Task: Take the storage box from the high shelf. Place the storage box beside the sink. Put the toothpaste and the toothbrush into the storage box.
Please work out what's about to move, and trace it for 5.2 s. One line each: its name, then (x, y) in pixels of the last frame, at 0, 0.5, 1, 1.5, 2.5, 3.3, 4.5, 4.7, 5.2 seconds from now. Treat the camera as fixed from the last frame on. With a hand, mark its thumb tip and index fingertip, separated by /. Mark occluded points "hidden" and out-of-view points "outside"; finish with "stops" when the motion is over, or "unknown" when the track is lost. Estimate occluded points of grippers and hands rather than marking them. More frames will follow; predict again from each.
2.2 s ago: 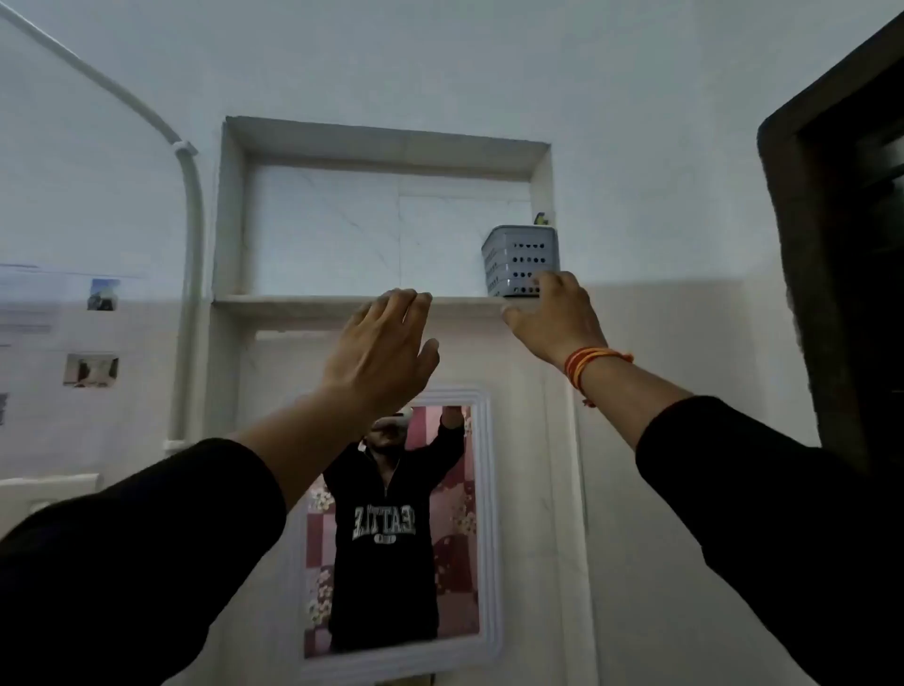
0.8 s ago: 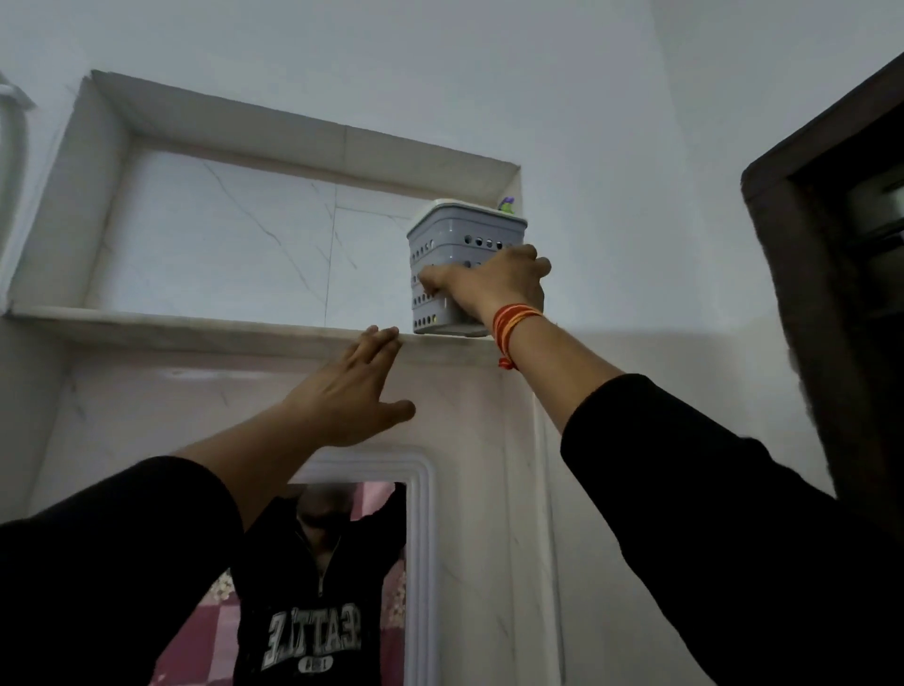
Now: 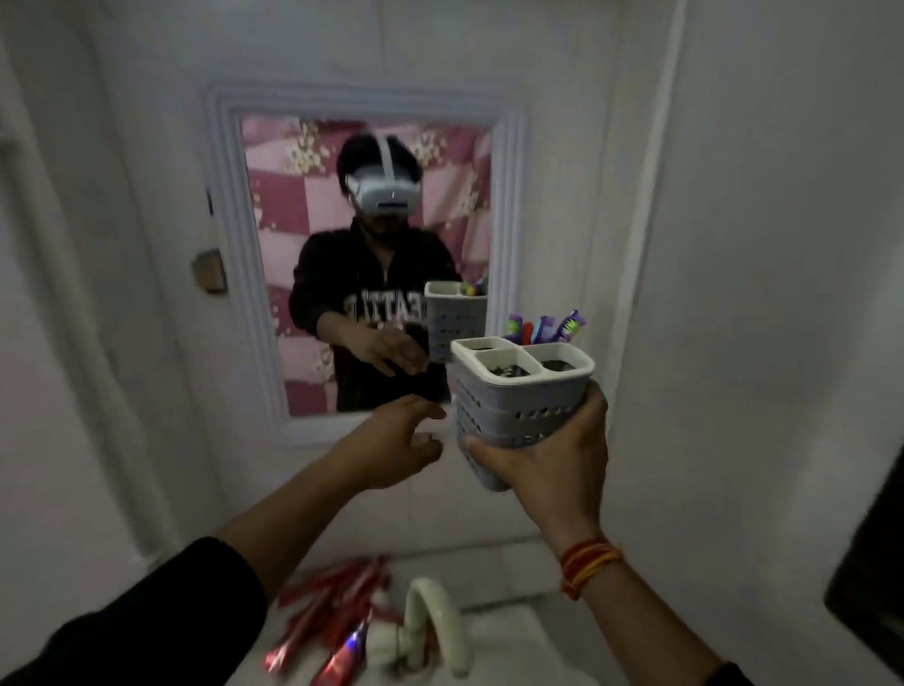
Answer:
gray perforated storage box: (520, 403) (523, 600) (511, 617) (509, 621) (510, 629) (512, 620) (513, 635) (512, 636) (515, 647)
slim red toothpaste tube: hidden (388, 611) (388, 611) (390, 600) (510, 515) (545, 625) (545, 626) (547, 626) hidden
red and blue toothpaste tube with white cap: (343, 656) (343, 656) (343, 656) (343, 656) (343, 656) (343, 656) (484, 576) (509, 598) (540, 629)
left hand: (441, 445)/(441, 414) (405, 574)/(404, 569) (402, 599)/(381, 583) (402, 585)/(381, 584) (526, 518)/(526, 523) (401, 566)/(389, 567) (507, 607)/(505, 565) (536, 615)/(520, 574) (551, 598)/(542, 574)
right hand: (461, 446)/(566, 376) (471, 659)/(558, 590) outside/(541, 618) outside/(537, 620) (484, 683)/(531, 619) (485, 685)/(526, 613) (485, 685)/(528, 619) (486, 684)/(528, 617) outside/(530, 620)

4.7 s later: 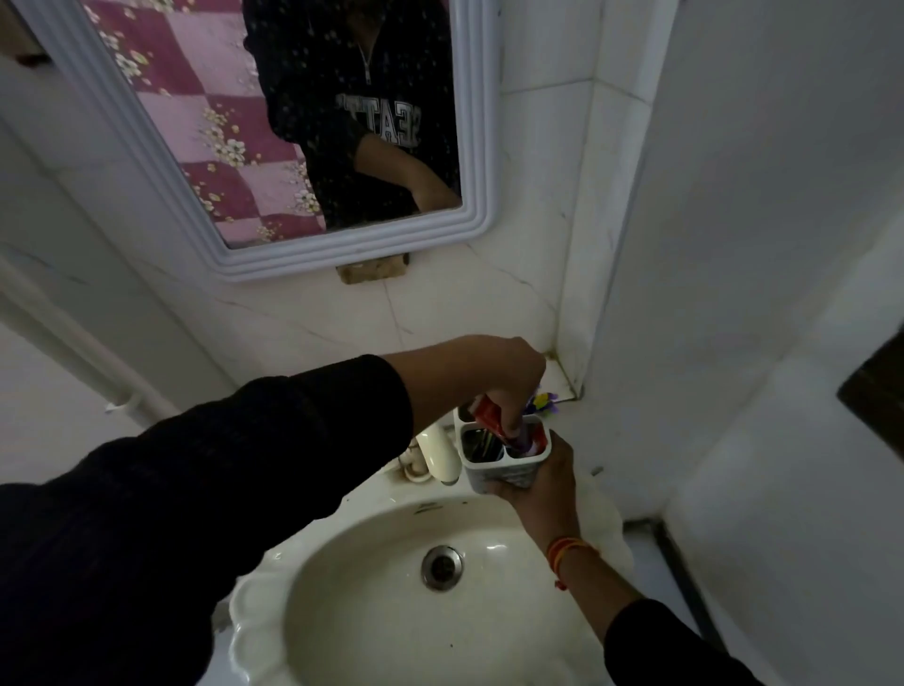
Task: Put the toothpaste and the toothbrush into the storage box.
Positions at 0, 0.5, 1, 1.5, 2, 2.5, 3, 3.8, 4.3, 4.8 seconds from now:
red and blue toothpaste tube with white cap: (496, 420) (527, 445) (522, 445) (513, 438) stops
slim red toothpaste tube: hidden (366, 419) (366, 419) (366, 419) (369, 410) (400, 360) (451, 446) (461, 441) hidden hidden
slim red toothpaste tube: hidden (313, 435) (313, 435) (313, 435) hidden hidden hidden hidden (453, 419) (478, 437)
left hand: (524, 433)/(510, 397) (543, 416)/(531, 395) (549, 429)/(523, 405) (539, 396)/(497, 406) (385, 406)/(372, 385) (416, 380)/(419, 367) (492, 418)/(462, 415) (359, 405)/(335, 403) (453, 401)/(452, 387) (394, 370)/(381, 374)

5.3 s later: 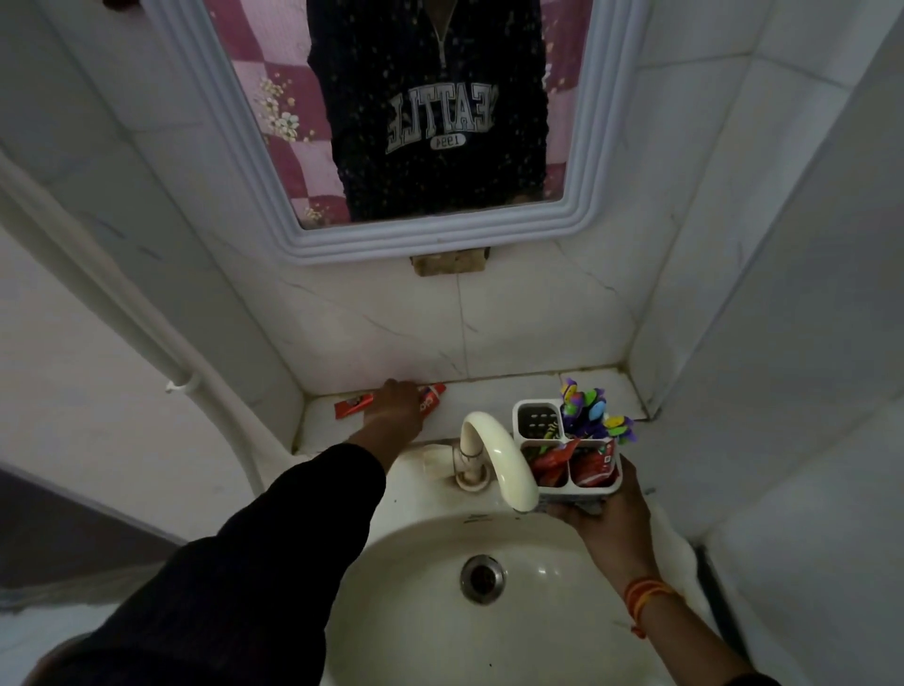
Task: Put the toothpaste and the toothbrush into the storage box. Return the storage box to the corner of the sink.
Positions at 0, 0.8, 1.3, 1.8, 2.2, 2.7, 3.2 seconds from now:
gray perforated storage box: (566, 454) (566, 458) (564, 455) (565, 454) (566, 457) (564, 455) (599, 378)
red and blue toothpaste tube with white cap: (593, 465) (592, 465) (592, 464) (592, 465) (593, 465) (589, 461) (627, 371)
slim red toothpaste tube: (554, 460) (554, 462) (550, 461) (550, 461) (551, 462) (547, 462) (594, 377)
red Closeup toothpaste tube: (425, 400) (538, 399) (541, 424) (542, 425) (543, 427) (547, 422) (588, 343)
slim red toothpaste tube: (357, 405) hidden hidden (406, 403) (525, 399) (534, 410) (574, 341)
left hand: (420, 418)/(414, 394) (528, 363)/(532, 347) (431, 366)/(421, 373) (411, 405)/(397, 397) (509, 401)/(510, 382) (548, 379)/(511, 403) (560, 315)/(558, 342)
right hand: (541, 513)/(583, 451) (544, 513)/(583, 455) (544, 510)/(581, 451) (543, 517)/(582, 453) (545, 514)/(581, 452) (554, 501)/(581, 446) (609, 419)/(628, 371)

